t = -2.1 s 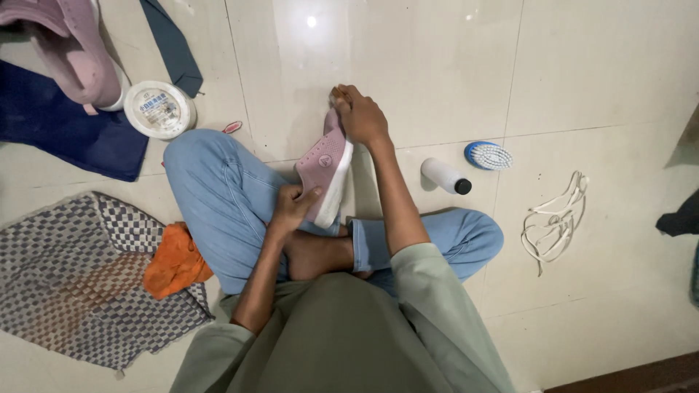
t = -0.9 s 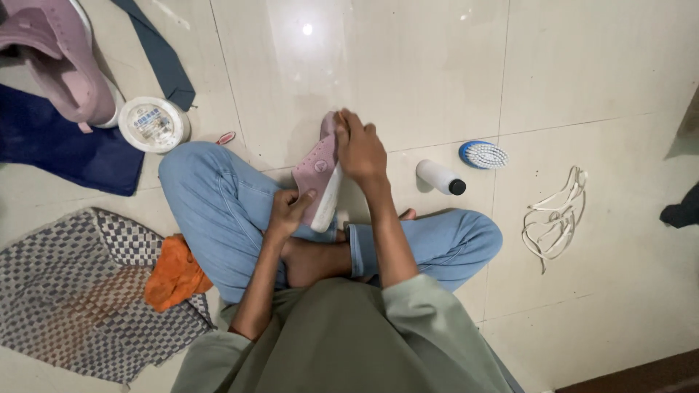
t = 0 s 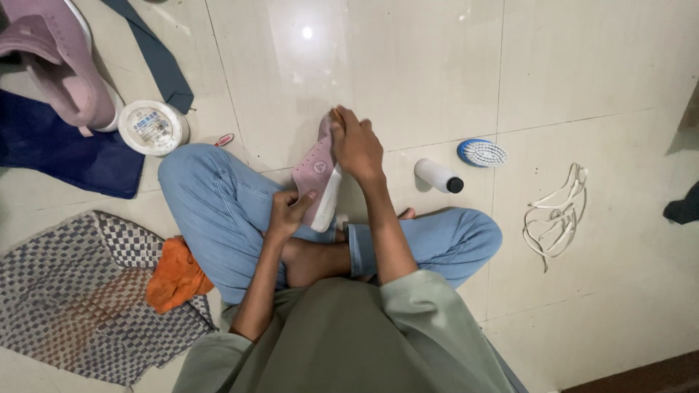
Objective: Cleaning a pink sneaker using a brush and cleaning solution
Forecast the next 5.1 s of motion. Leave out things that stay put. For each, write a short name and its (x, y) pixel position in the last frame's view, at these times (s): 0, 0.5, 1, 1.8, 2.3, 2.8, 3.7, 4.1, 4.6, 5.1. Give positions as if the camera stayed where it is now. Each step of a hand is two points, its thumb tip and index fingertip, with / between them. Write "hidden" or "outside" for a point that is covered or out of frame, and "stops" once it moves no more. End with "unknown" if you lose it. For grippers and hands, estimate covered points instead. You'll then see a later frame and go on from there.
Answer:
small wooden shoe brush: (337, 117) (331, 102) (341, 137) (344, 152) (340, 119) (337, 173) (329, 99) (334, 120) (342, 136) (337, 176)
right hand: (336, 125)/(339, 112) (331, 105)/(332, 98) (339, 145)/(344, 128) (330, 163)/(340, 139) (334, 124)/(342, 108) (323, 182)/(334, 158) (327, 102)/(330, 95) (331, 132)/(337, 114) (326, 142)/(335, 122) (319, 184)/(336, 158)

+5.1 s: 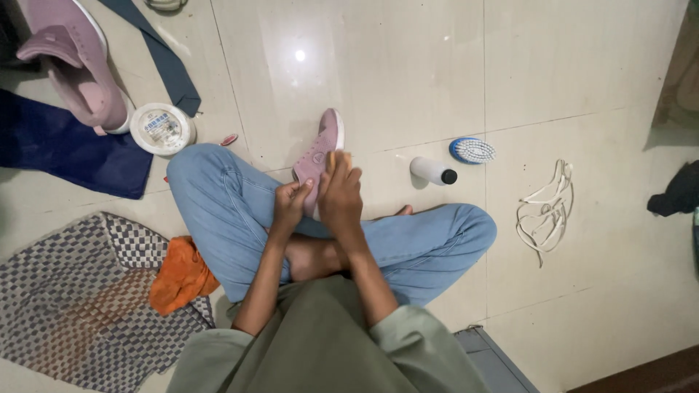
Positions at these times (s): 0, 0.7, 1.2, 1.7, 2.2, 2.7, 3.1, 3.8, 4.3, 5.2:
small wooden shoe brush: (340, 163) (345, 133) (336, 178) (346, 136) (336, 181) (343, 134) (327, 201) (335, 166) (325, 183) (329, 187)
left hand: (309, 181)/(307, 197) (310, 181)/(310, 196) (314, 181)/(311, 197) (307, 179)/(306, 194) (309, 177)/(308, 193) (304, 176)/(304, 191) (304, 173)/(305, 189) (304, 172)/(305, 187) (302, 170)/(304, 185) (306, 165)/(308, 178)
right hand: (323, 170)/(338, 147) (330, 143)/(346, 125) (321, 185)/(335, 167) (333, 144)/(346, 127) (324, 188)/(337, 169) (330, 143)/(343, 124) (313, 215)/(324, 190) (319, 178)/(331, 155) (310, 194)/(323, 172) (316, 197)/(329, 175)

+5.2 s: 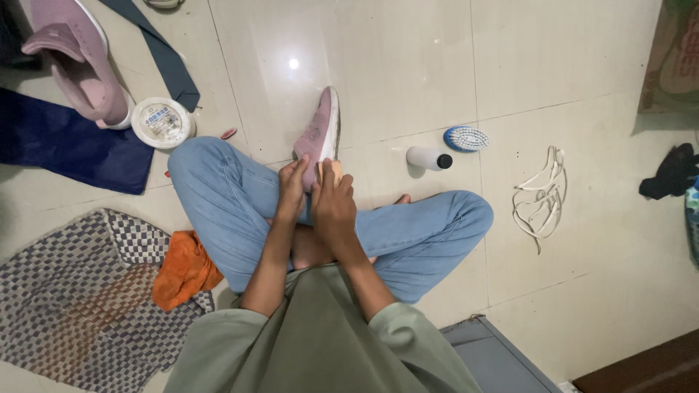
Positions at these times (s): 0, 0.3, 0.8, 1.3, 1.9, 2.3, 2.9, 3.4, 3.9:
pink sneaker with white sole: (319, 138) (315, 138) (325, 134) (334, 129) (333, 128) (331, 125) (334, 127) (328, 126) (334, 128)
small wooden shoe brush: (330, 171) (336, 141) (346, 152) (350, 170) (351, 156) (349, 139) (350, 162) (352, 112) (351, 168)
left hand: (306, 155)/(308, 168) (306, 155)/(310, 164) (321, 160)/(321, 164) (329, 149)/(329, 154) (330, 149)/(332, 151) (329, 148)/(332, 152) (330, 150)/(331, 157) (329, 149)/(333, 155) (327, 152)/(328, 161)
right hand: (317, 182)/(330, 160) (321, 151)/(333, 131) (334, 162)/(347, 141) (338, 177)/(351, 157) (335, 164)/(350, 144) (334, 148)/(348, 128) (337, 167)/(351, 150) (337, 123)/(354, 101) (338, 175)/(352, 157)

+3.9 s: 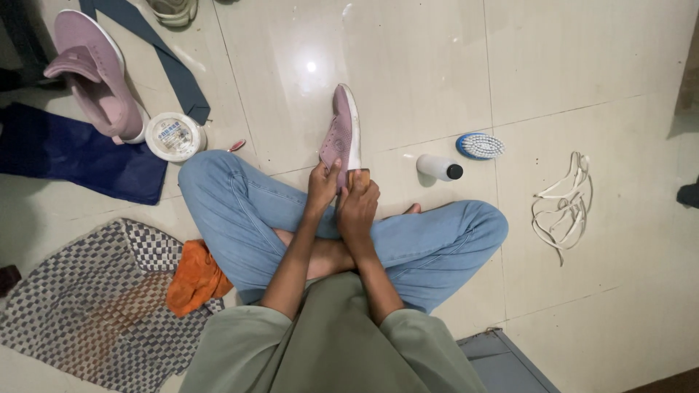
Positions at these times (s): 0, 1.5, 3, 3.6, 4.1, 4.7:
small wooden shoe brush: (358, 179) (358, 93) (360, 94) (354, 77) (367, 102) (358, 85)
right hand: (345, 186)/(359, 168) (343, 103)/(355, 83) (345, 105)/(354, 86) (341, 86)/(344, 73) (354, 114)/(361, 96) (346, 97)/(352, 77)

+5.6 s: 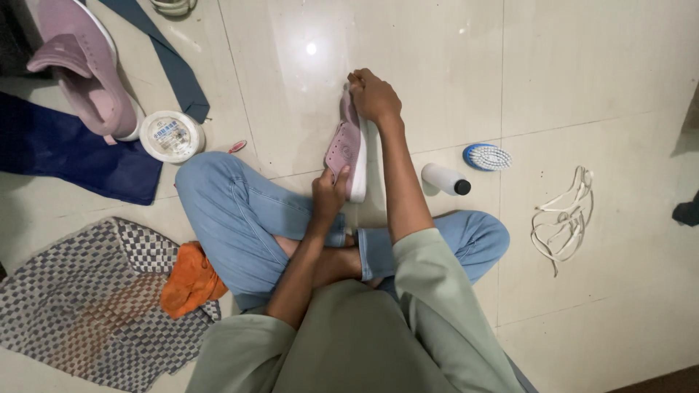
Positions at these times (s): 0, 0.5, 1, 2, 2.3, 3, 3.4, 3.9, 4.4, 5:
small wooden shoe brush: (357, 82) (373, 128) (359, 81) (361, 83) (364, 120) (359, 92) (359, 93) (368, 134) (354, 82) (358, 104)
right hand: (358, 83)/(354, 75) (363, 141)/(368, 121) (349, 92)/(355, 73) (346, 95)/(351, 74) (350, 134)/(357, 110) (344, 100)/(349, 86) (348, 104)/(353, 83) (356, 145)/(363, 123) (350, 91)/(353, 75) (354, 113)/(357, 96)

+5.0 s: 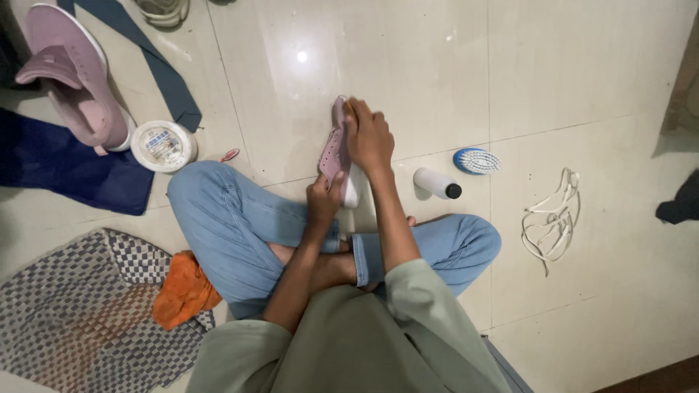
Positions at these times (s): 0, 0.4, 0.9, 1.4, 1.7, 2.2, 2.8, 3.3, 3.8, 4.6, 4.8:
small wooden shoe brush: (352, 110) (347, 100) (362, 127) (343, 86) (360, 129) (361, 149) (354, 199) (354, 157) (346, 198) (348, 200) (357, 174)
left hand: (339, 173)/(332, 189) (340, 172)/(334, 188) (339, 174)/(331, 189) (339, 175)/(333, 189) (338, 174)/(333, 189) (336, 175)/(332, 186) (333, 174)/(331, 186) (332, 171)/(331, 184) (332, 171)/(331, 184) (332, 183)/(335, 172) (335, 181)/(339, 173)
right hand: (347, 118)/(350, 102) (344, 112)/(346, 93) (354, 138)/(356, 120) (340, 93)/(343, 78) (349, 142)/(356, 121) (346, 157)/(359, 137) (339, 205)/(356, 188) (337, 168)/(353, 146) (331, 207)/(342, 194) (334, 207)/(346, 190) (340, 183)/(356, 164)

